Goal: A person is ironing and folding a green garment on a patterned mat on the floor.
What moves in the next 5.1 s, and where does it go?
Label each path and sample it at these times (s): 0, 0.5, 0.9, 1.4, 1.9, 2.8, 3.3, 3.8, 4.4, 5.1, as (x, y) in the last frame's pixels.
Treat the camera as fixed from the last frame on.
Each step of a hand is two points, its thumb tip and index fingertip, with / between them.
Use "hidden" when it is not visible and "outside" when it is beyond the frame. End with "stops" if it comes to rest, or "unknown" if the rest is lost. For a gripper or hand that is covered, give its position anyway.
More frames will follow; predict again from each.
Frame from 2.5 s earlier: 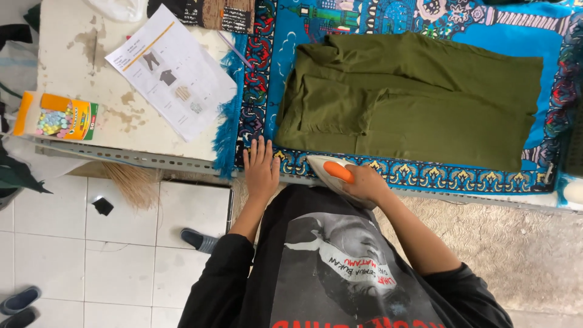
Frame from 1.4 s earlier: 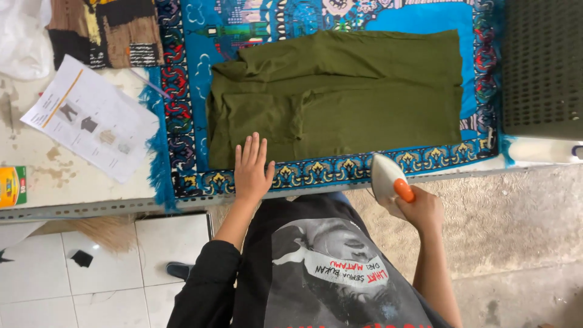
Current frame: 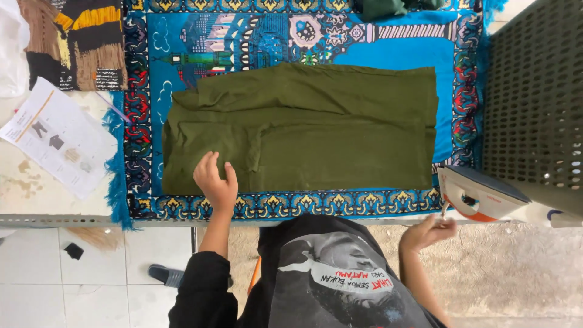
olive green garment: (301, 129) (296, 134) (298, 137) (299, 139) (296, 143) (296, 146) (293, 146) (295, 147) (293, 140) (290, 143)
left hand: (226, 163)/(217, 153) (231, 82)/(203, 73) (217, 87)/(213, 83) (205, 125)/(204, 130) (202, 141)/(213, 135) (228, 146)/(231, 149) (279, 105)/(277, 91) (287, 104)/(286, 93) (281, 94)/(278, 72) (245, 158)/(250, 140)
right hand: (433, 214)/(451, 217) (417, 87)/(420, 68) (423, 84)/(423, 84) (435, 137)/(437, 131) (434, 148)/(432, 132) (421, 135)/(423, 132) (418, 100)/(420, 97) (427, 110)/(434, 100) (447, 82)/(454, 78) (407, 155)/(404, 148)

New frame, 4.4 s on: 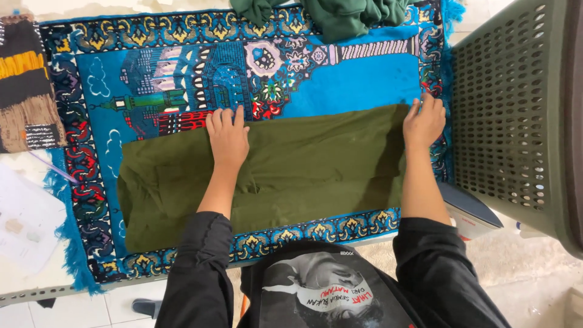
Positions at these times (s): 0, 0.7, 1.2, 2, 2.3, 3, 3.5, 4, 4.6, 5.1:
olive green garment: (266, 176) (263, 180) (263, 182) (261, 180) (259, 181) (268, 176) (261, 179) (267, 177) (267, 176) (282, 174)
left hand: (246, 128)/(239, 108) (217, 202)/(219, 184) (224, 210)/(220, 197) (371, 121)/(365, 105) (396, 126)/(379, 108) (404, 108)/(417, 97) (404, 120)/(406, 121) (403, 107)/(404, 113) (405, 111)/(405, 116) (397, 126)/(405, 117)
right hand: (415, 101)/(422, 96) (383, 176)/(379, 169) (388, 184)/(387, 175) (360, 195)/(374, 175) (366, 191)/(381, 173) (371, 192)/(385, 176) (372, 192)/(388, 175) (378, 191)/(403, 177) stops

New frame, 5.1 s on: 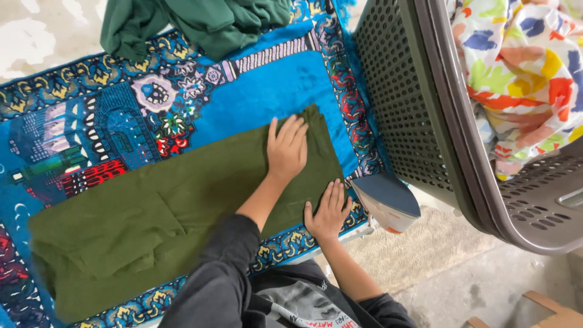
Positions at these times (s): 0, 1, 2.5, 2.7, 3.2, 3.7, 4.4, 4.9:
olive green garment: (187, 216) (187, 214) (210, 197) (210, 197) (202, 205) (205, 198) (171, 211) (177, 214)
left hand: (303, 135)/(308, 124) (325, 107)/(325, 102) (58, 309)/(44, 304) (19, 300)/(10, 294) (30, 241)/(30, 219) (38, 202)/(45, 189) (7, 220)/outside (87, 295)/(85, 299)
right hand: (309, 201)/(330, 183) (311, 199)/(326, 181) (295, 211)/(312, 187) (240, 246)/(237, 226) (130, 317)/(106, 307) (120, 302)/(101, 289) (118, 323)/(103, 319) (201, 284)/(192, 278)

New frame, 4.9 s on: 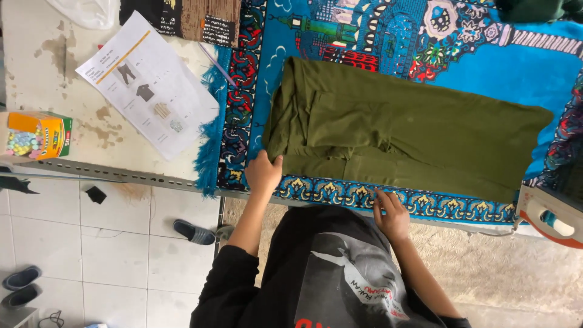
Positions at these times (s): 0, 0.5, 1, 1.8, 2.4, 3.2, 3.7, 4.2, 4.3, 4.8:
olive green garment: (401, 132) (402, 138) (402, 138) (381, 132) (374, 133) (383, 133) (354, 132) (359, 125) (364, 124) (366, 130)
left hand: (282, 157)/(269, 160) (261, 157)/(250, 151) (433, 212)/(443, 206) (512, 199)/(516, 189) (511, 194)/(521, 182) (485, 176)/(490, 170) (391, 165)/(373, 162) (380, 173)/(370, 170) (379, 168)/(370, 172) (413, 121)/(408, 110)
right hand: (378, 199)/(375, 190) (452, 211)/(458, 206) (516, 155)/(534, 149) (540, 113)/(549, 108) (542, 112)/(549, 107) (510, 101)/(505, 88) (429, 92)/(431, 83) (406, 182)/(417, 164) (419, 181)/(434, 161) (419, 184)/(423, 164)

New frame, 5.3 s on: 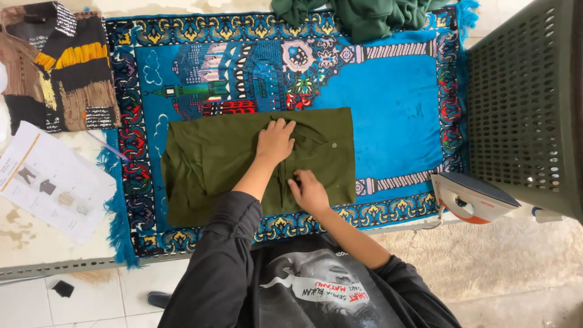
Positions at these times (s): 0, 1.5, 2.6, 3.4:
left hand: (293, 139)/(294, 123) (287, 151)/(282, 135) (316, 177)/(319, 157) (301, 206)/(302, 187)
right hand: (289, 182)/(294, 173) (329, 173)/(331, 161) (333, 177)/(340, 155) (354, 203)/(357, 184)

